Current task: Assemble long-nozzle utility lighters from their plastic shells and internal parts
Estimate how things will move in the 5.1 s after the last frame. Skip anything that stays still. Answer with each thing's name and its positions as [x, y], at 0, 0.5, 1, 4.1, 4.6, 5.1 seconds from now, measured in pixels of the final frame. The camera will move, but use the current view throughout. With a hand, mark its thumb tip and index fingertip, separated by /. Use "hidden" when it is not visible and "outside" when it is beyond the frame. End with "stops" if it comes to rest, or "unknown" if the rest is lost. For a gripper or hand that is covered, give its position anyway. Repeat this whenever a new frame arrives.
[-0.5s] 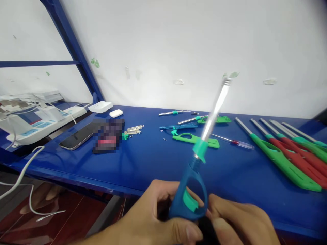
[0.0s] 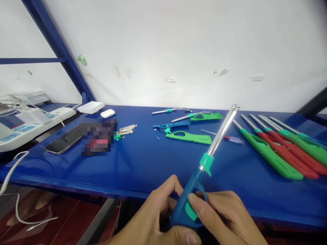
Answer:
blue long-nozzle utility lighter: [195, 185] [201, 178] [197, 179] [162, 160] [157, 162] [169, 159]
left hand: [213, 242]/[185, 210] [196, 208]/[199, 211] [187, 210]/[199, 215] [158, 152]/[172, 162] [155, 149]/[165, 154] [166, 155]/[166, 151]

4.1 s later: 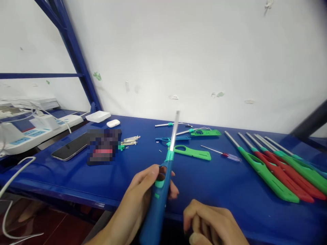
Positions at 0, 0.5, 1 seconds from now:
blue long-nozzle utility lighter: [165, 174] [160, 175] [172, 173]
left hand: [162, 166]/[175, 176] [159, 162]/[168, 168] [169, 169]/[169, 165]

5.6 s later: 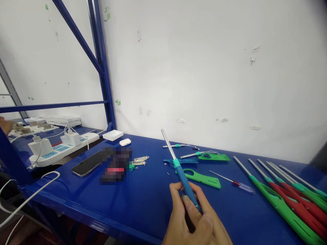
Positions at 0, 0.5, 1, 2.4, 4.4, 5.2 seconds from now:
left hand: [210, 217]/[189, 187] [210, 216]/[187, 187] [207, 212]/[188, 190] [214, 219]/[193, 188] [208, 211]/[191, 187] [209, 212]/[191, 182]

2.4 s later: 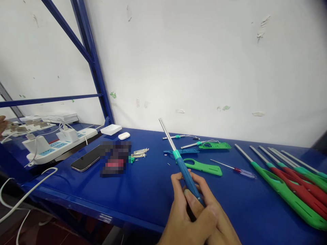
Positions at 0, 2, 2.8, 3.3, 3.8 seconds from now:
left hand: [216, 206]/[194, 177] [209, 198]/[191, 176] [211, 200]/[192, 171] [214, 203]/[192, 173] [211, 203]/[192, 173]
right hand: [187, 184]/[183, 173] [186, 185]/[181, 174] [184, 191]/[182, 174] [183, 190]/[180, 177] [181, 193]/[181, 176]

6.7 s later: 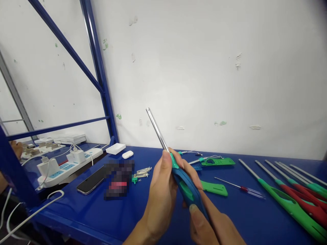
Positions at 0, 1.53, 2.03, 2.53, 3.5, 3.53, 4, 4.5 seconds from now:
blue long-nozzle utility lighter: [181, 177] hidden [277, 209] [279, 227] stops
green lighter shell half: [218, 161] [218, 161] [218, 161] [218, 161] [214, 161] [214, 161] [201, 156] [198, 208]
left hand: [167, 147]/[183, 165] [186, 204]/[180, 182] [183, 195]/[176, 179] [182, 195]/[175, 178] [178, 207]/[178, 196] [178, 207]/[178, 196] [174, 197]/[174, 193] [165, 196]/[168, 191]

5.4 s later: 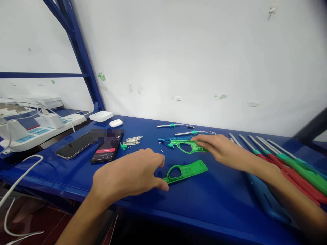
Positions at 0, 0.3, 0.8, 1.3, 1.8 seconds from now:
green lighter shell half: [187, 171] [189, 170] [192, 164] stops
green lighter shell half: [191, 146] [191, 145] [188, 151] [170, 188] [174, 182]
right hand: [198, 142]/[189, 143] [197, 141]/[188, 141] [190, 144]/[186, 150] [194, 131]/[198, 132] [186, 135]/[185, 130]

